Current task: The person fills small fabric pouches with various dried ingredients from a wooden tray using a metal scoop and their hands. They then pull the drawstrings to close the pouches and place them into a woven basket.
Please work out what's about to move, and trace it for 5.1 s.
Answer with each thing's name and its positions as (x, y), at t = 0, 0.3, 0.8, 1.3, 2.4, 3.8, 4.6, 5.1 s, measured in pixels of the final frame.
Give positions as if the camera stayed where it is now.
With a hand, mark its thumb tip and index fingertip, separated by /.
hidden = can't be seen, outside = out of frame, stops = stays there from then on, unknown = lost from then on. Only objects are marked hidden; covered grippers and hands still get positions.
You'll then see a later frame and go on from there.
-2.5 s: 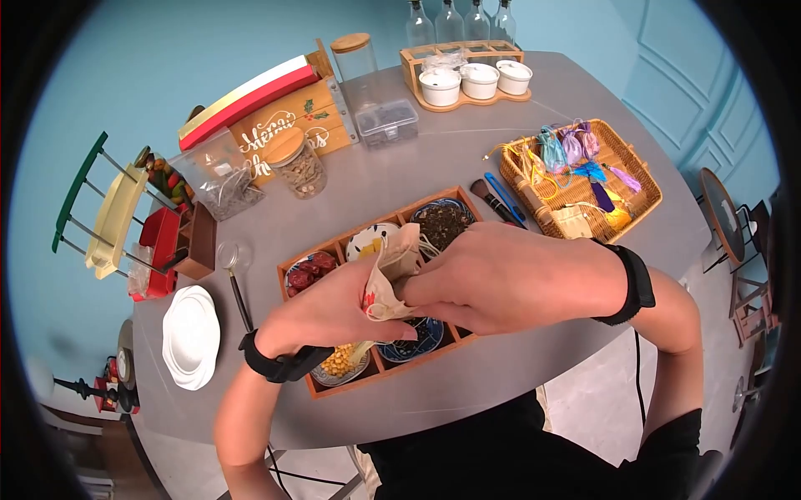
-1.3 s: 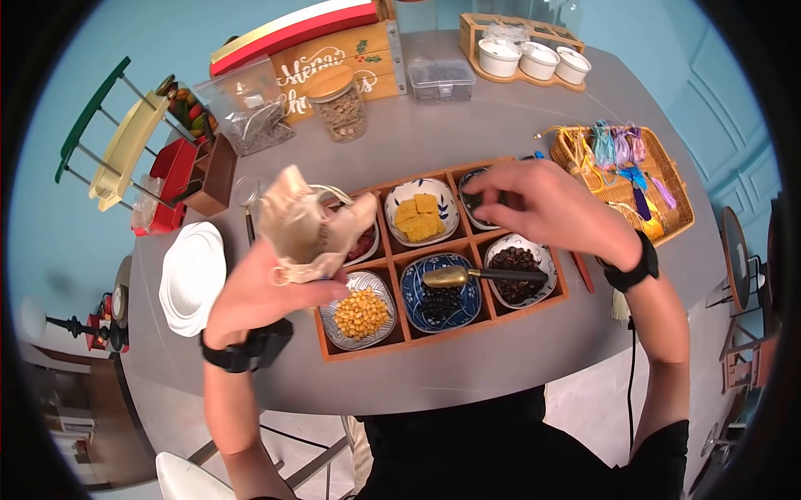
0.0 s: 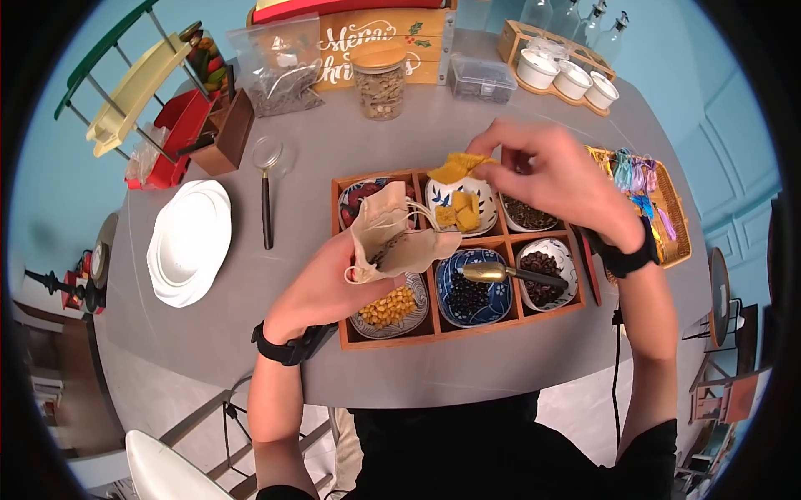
peach floral drawstring pouch: (394, 237) (378, 237) (346, 215) (382, 255) (359, 227) (544, 218) (551, 222) (552, 221)
bunch of dried yellow slices: (458, 166) (394, 232) (363, 231) (375, 252) (363, 246) hidden hidden hidden
dried yellow slice: hidden hidden (457, 202) (464, 209) (390, 243) hidden hidden hidden
left hand: (404, 281)/(404, 230) (403, 291)/(402, 234) (379, 268)/(376, 212) (388, 278)/(390, 217) (387, 279)/(385, 208) (545, 201)/(543, 190) (519, 203)/(515, 190) (508, 206)/(517, 186)
right hand: (493, 175)/(483, 161) (424, 226)/(404, 214) (441, 169)/(425, 162) (479, 214)/(474, 202) (430, 219)/(401, 191) (572, 230)/(566, 222) (584, 219)/(570, 217) (582, 217)/(568, 209)

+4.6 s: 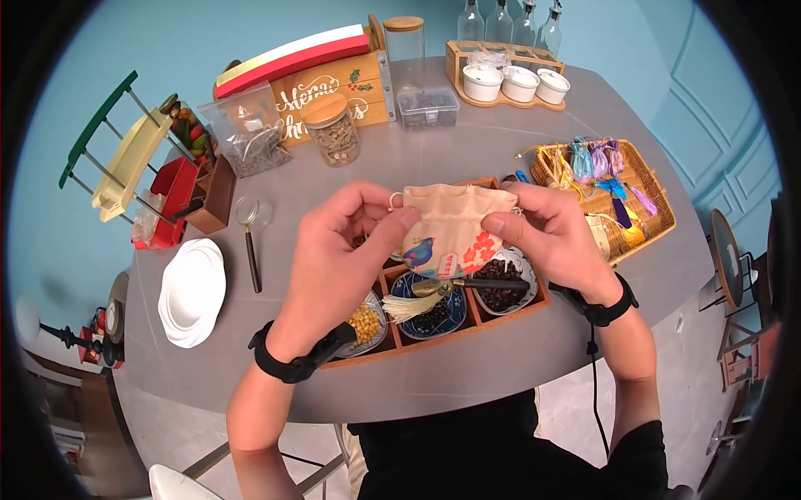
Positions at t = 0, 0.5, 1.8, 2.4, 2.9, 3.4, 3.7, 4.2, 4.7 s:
peach floral drawstring pouch: (451, 230) (456, 230) (473, 238) (470, 244) (465, 225) (488, 275) (516, 246) (528, 262) (583, 288)
left hand: (409, 221)/(407, 211) (405, 225)/(413, 207) (433, 247)/(433, 241) (379, 219)/(381, 244) (327, 177)/(332, 221) (539, 165)/(522, 205) (551, 125)/(529, 171) (520, 111)/(501, 156) (541, 124)/(537, 163)
right hand: (487, 220)/(480, 220) (487, 218)/(478, 214) (499, 241)/(500, 230) (521, 246)/(506, 228) (569, 209)/(543, 190) (569, 174)/(545, 117) (514, 286)/(491, 213) (511, 281)/(475, 244) (572, 248)/(556, 262)

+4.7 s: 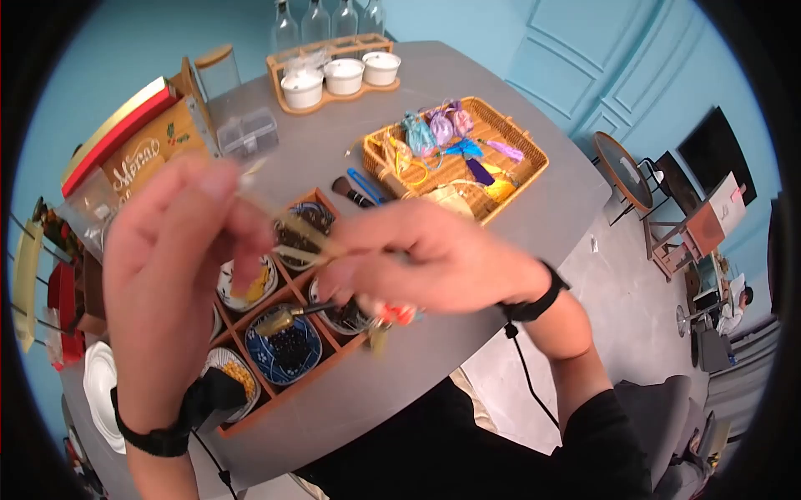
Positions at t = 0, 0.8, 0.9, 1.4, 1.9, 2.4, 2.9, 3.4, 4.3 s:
peach floral drawstring pouch: (388, 306) (495, 125) (484, 123) (477, 116) stops
yellow bamboo-print drawstring pouch: (448, 203) (448, 203) (448, 203) (448, 203) (450, 209) (485, 178) (104, 361) (125, 372) (172, 394)
left hand: (212, 162)/(240, 203) (222, 338)/(207, 359) (223, 330)/(207, 353) (218, 324)/(216, 322) (220, 389)/(223, 332) (246, 414)/(246, 364) (181, 432)/(178, 308) (183, 417)/(166, 342) (196, 428)/(182, 373)
right hand: (340, 273)/(340, 289) (485, 102)/(488, 104) (475, 99)/(481, 99) (488, 116)/(484, 114) (442, 199)/(440, 189) (505, 157)/(505, 154) (143, 311)/(131, 306) (162, 380)/(154, 368) (182, 292)/(181, 285)

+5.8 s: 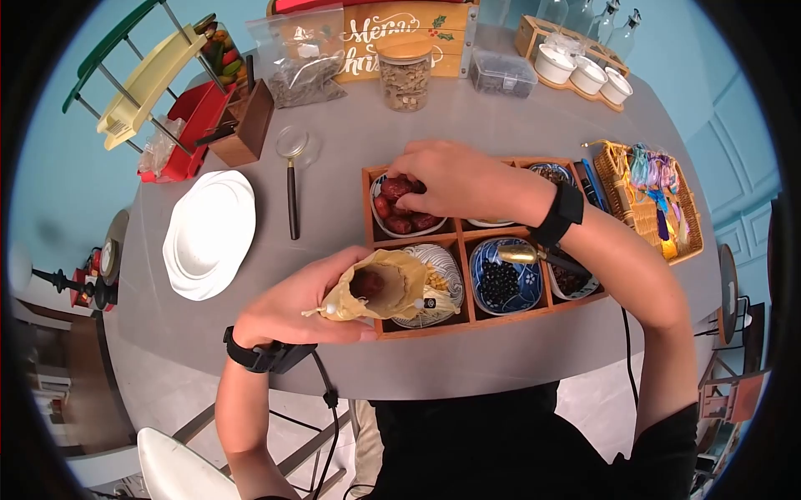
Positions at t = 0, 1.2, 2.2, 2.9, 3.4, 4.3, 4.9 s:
yellow bamboo-print drawstring pouch: (379, 286) (358, 282) (434, 267) (592, 209) (606, 199) (595, 209) (557, 168)
dried red date: (370, 284) (344, 291) hidden hidden hidden hidden hidden
dried red date: (398, 189) (367, 278) hidden hidden hidden hidden hidden
dried red date: hidden (442, 155) (500, 264) hidden hidden hidden hidden
left hand: (374, 339)/(388, 268) (361, 327)/(374, 261) (442, 305)/(443, 242) (579, 220)/(573, 184) (592, 171)/(583, 165) (560, 157)/(564, 156) (427, 75)/(441, 78)
right hand: (403, 203)/(399, 182) (433, 157)/(429, 156) (524, 273)/(521, 255) (649, 216)/(619, 163) (601, 295)/(567, 236) (616, 208)/(600, 193) (627, 210)/(605, 223)

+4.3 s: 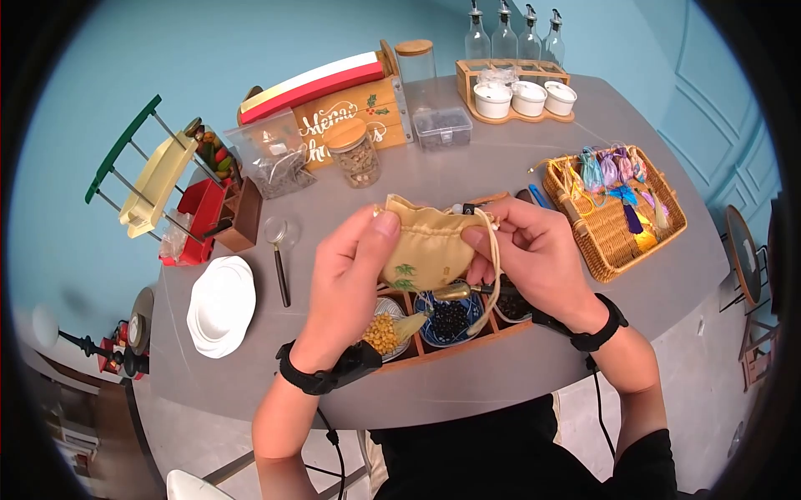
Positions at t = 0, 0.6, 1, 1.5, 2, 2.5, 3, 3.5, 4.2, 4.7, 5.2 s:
yellow bamboo-print drawstring pouch: (428, 247) (390, 228) (442, 303) (498, 333) (511, 381) (659, 210) (604, 221) (609, 236) (616, 240) stops
left hand: (390, 220)/(412, 213) (294, 199)/(313, 191) (464, 265)/(477, 264) (471, 277)/(479, 291) (474, 327)/(478, 332) (224, 272)/(227, 287) (301, 253)/(299, 281) (290, 261)/(292, 291) (313, 259)/(314, 271) (338, 265)/(328, 284) (337, 269)/(331, 281)
right hand: (471, 236)/(459, 229) (501, 232)/(487, 249) (474, 218)/(477, 223) (468, 343)/(490, 279) (500, 383)/(504, 365) (651, 188)/(654, 193) (597, 212)/(606, 203) (603, 244)/(613, 224) (641, 251)/(639, 243) (637, 235)/(636, 226) (667, 231)/(667, 213)

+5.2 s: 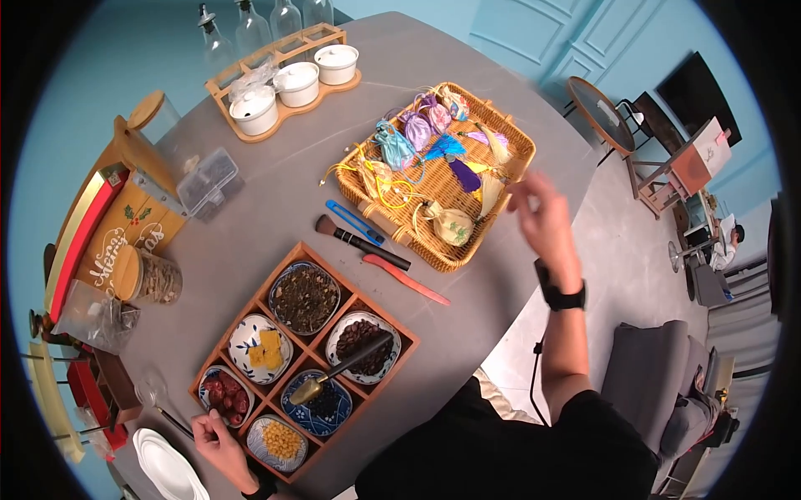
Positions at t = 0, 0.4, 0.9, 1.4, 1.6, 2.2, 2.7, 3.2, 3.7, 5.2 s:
yellow bamboo-print drawstring pouch: (452, 225) (452, 225) (452, 225) (452, 225) (452, 225) (452, 225) (452, 225) (448, 219) (401, 414) (313, 445)
left hand: (211, 412)/(216, 424) (210, 412)/(209, 408) (204, 417)/(199, 410) (208, 416)/(210, 414) (210, 414)/(213, 413) (200, 409)/(202, 408) (204, 419)/(191, 411) (196, 454)/(206, 460) (369, 478)/(361, 438) (294, 431)/(302, 421)
right hand: (516, 195)/(510, 174) (704, 275)/(726, 216) unknown

